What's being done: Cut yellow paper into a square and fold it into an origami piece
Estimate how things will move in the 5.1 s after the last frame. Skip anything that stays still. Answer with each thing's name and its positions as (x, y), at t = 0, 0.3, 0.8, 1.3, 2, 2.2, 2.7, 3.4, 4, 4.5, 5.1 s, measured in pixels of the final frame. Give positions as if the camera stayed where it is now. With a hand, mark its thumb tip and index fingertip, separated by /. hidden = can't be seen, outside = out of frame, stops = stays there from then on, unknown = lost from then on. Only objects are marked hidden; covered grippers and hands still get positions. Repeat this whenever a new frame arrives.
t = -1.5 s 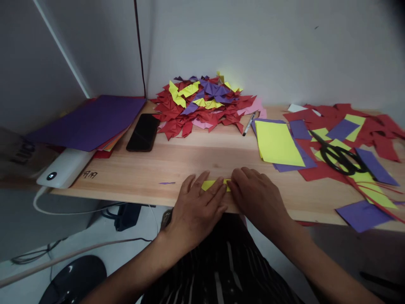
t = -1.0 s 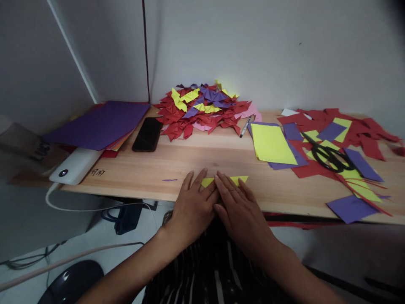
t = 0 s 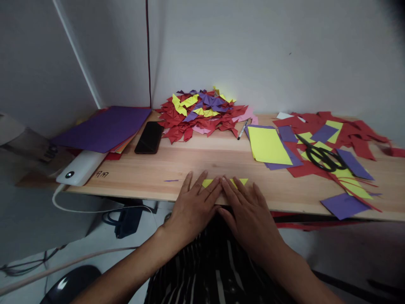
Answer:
folded yellow origami paper: (225, 183) (225, 184) (224, 185) (224, 186) (220, 165) (216, 149) stops
left hand: (218, 205)/(225, 184) (213, 205)/(220, 188) (207, 206)/(216, 187) (207, 206)/(216, 191) (218, 161)/(220, 163) (215, 146)/(214, 148) (212, 145)/(212, 147) stops
right hand: (220, 207)/(221, 181) (241, 206)/(239, 184) (213, 210)/(212, 183) (237, 207)/(236, 185) (223, 159)/(224, 169) (218, 145)/(221, 154) (218, 147)/(222, 154) (220, 147)/(225, 155) (223, 145)/(227, 152) (219, 147)/(219, 153) (225, 144)/(225, 150)

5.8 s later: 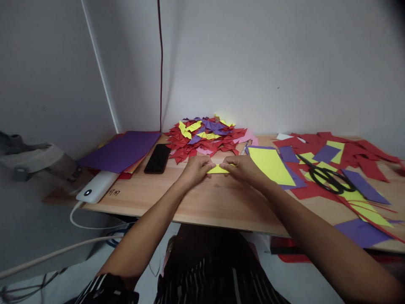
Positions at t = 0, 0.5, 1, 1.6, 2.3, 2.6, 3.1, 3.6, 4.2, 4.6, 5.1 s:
folded yellow origami paper: (218, 170) (219, 171) (215, 156) (216, 169) (215, 169) (214, 168) (213, 166) (213, 167) (213, 164) stops
left hand: (216, 165)/(212, 173) (219, 170)/(216, 175) (216, 157)/(212, 161) (220, 161)/(214, 161) (216, 159)/(213, 160) (216, 159)/(212, 161) (215, 157)/(211, 159) (218, 161)/(212, 162) (214, 155)/(208, 161) (218, 161)/(214, 164) (211, 152)/(208, 162)
right hand: (222, 165)/(227, 173) (221, 167)/(227, 174) (219, 159)/(222, 162) (216, 165)/(222, 171) (216, 164)/(221, 171) (216, 163)/(226, 170) (218, 163)/(225, 170) (213, 168)/(218, 177) stops

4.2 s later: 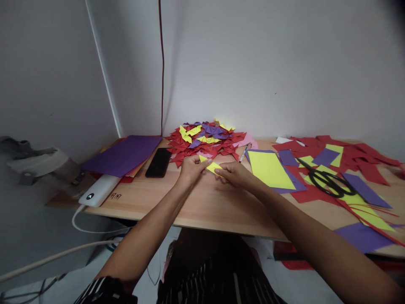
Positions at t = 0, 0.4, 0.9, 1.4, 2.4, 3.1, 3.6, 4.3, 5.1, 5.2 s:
right hand: (215, 170)/(218, 180) (214, 171)/(218, 180) (215, 169)/(220, 178) (215, 169)/(221, 180) (213, 174)/(220, 181) (212, 169)/(217, 177) (215, 166)/(219, 169) (215, 168)/(219, 163) (217, 168)/(215, 168) (218, 167)/(216, 168)

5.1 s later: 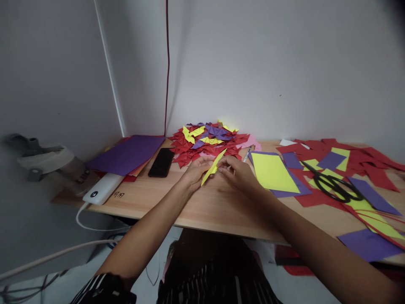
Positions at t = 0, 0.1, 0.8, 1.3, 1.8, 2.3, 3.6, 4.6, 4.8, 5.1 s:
folded yellow origami paper: (213, 167) (213, 168) (214, 170) (216, 167) (221, 171) (222, 175) (222, 175) (220, 175) stops
left hand: (216, 164)/(213, 161) (216, 164)/(212, 161) (218, 171)/(214, 160) (220, 167)/(215, 162) (217, 162)/(215, 157) (220, 171)/(219, 174) (216, 175)/(215, 176) unknown
right hand: (220, 169)/(218, 169) (221, 168)/(219, 169) (222, 166)/(221, 164) (220, 165)/(221, 168) (226, 167)/(229, 171) (225, 170)/(225, 173) (226, 175)/(224, 171) stops

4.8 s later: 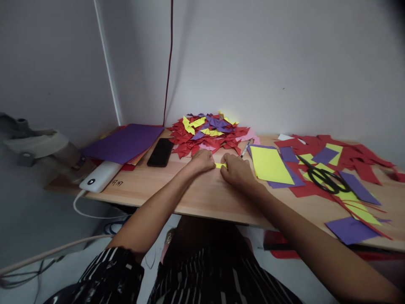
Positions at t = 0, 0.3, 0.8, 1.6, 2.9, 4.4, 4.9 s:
right hand: (224, 167)/(223, 163) (223, 166)/(223, 163) (224, 167)/(223, 163) (223, 167)/(223, 163) (225, 166)/(223, 164) (223, 163)/(225, 168) (230, 157)/(229, 162)

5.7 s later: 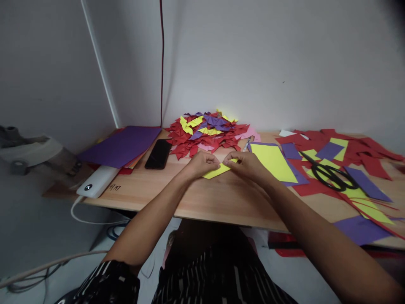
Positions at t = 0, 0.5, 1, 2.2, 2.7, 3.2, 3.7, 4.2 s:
folded yellow origami paper: (221, 169) (221, 164) (213, 153) (221, 150) (221, 151) (223, 159) (220, 168) (219, 169)
left hand: (221, 167)/(220, 168) (220, 165)/(219, 165) (214, 155)/(211, 152) (221, 161)/(222, 158) (221, 162)/(223, 159) (215, 165)/(221, 159) (212, 166)/(218, 163) (214, 164)/(215, 163)
right hand: (226, 161)/(227, 165) (232, 151)/(233, 158) (220, 164)/(212, 162) (223, 157)/(226, 160) (222, 158)/(226, 158) (227, 153)/(228, 149) (223, 162)/(223, 164) (221, 165)/(222, 166)

